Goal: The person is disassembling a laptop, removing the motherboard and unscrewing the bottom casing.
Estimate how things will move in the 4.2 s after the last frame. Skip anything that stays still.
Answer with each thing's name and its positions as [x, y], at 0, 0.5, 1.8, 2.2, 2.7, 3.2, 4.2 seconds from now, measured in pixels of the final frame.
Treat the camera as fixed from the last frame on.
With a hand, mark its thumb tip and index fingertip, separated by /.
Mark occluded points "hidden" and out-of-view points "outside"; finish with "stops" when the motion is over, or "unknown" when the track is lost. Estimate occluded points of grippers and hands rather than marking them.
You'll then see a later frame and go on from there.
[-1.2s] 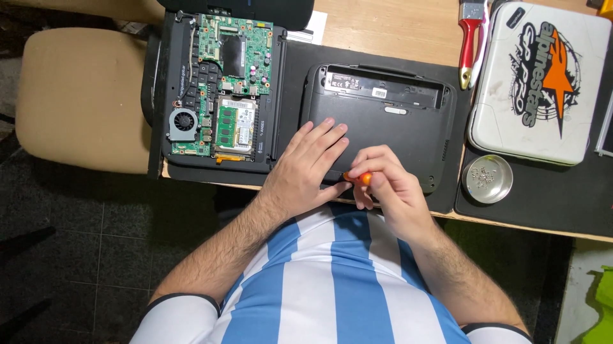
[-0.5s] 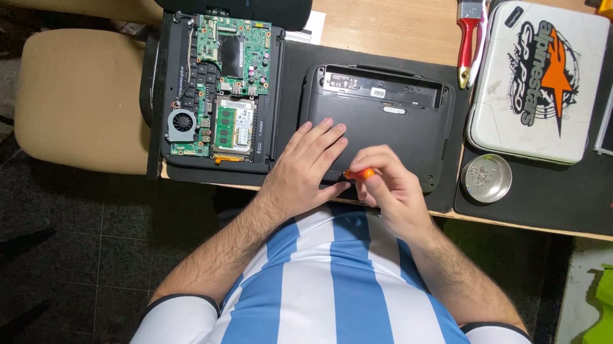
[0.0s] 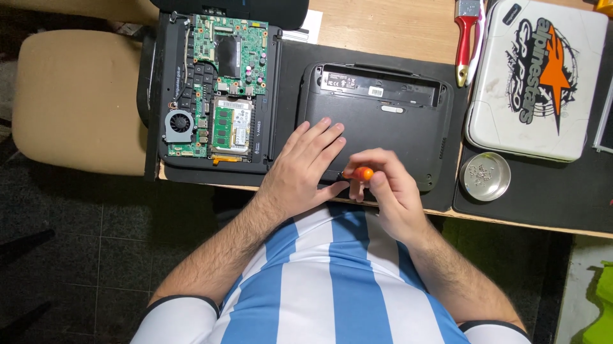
closed dark gray laptop with handle: [375, 128] [375, 128] [375, 128] [377, 133] [420, 145] [395, 98] [379, 165]
red and orange screwdriver: [360, 174] [379, 171] [490, 170] [502, 144] [537, 167] [418, 188] [486, 203]
left hand: [349, 183]/[346, 140] [347, 182]/[346, 141] [357, 200]/[297, 116] [350, 177]/[312, 112] [380, 189]/[352, 115] [324, 196]/[370, 90] [310, 182]/[305, 151]
right hand: [377, 172]/[354, 158] [395, 174]/[378, 156] [480, 174]/[459, 185] [504, 140]/[479, 164] [552, 173]/[506, 178] [400, 194]/[398, 189] [436, 201]/[460, 210]

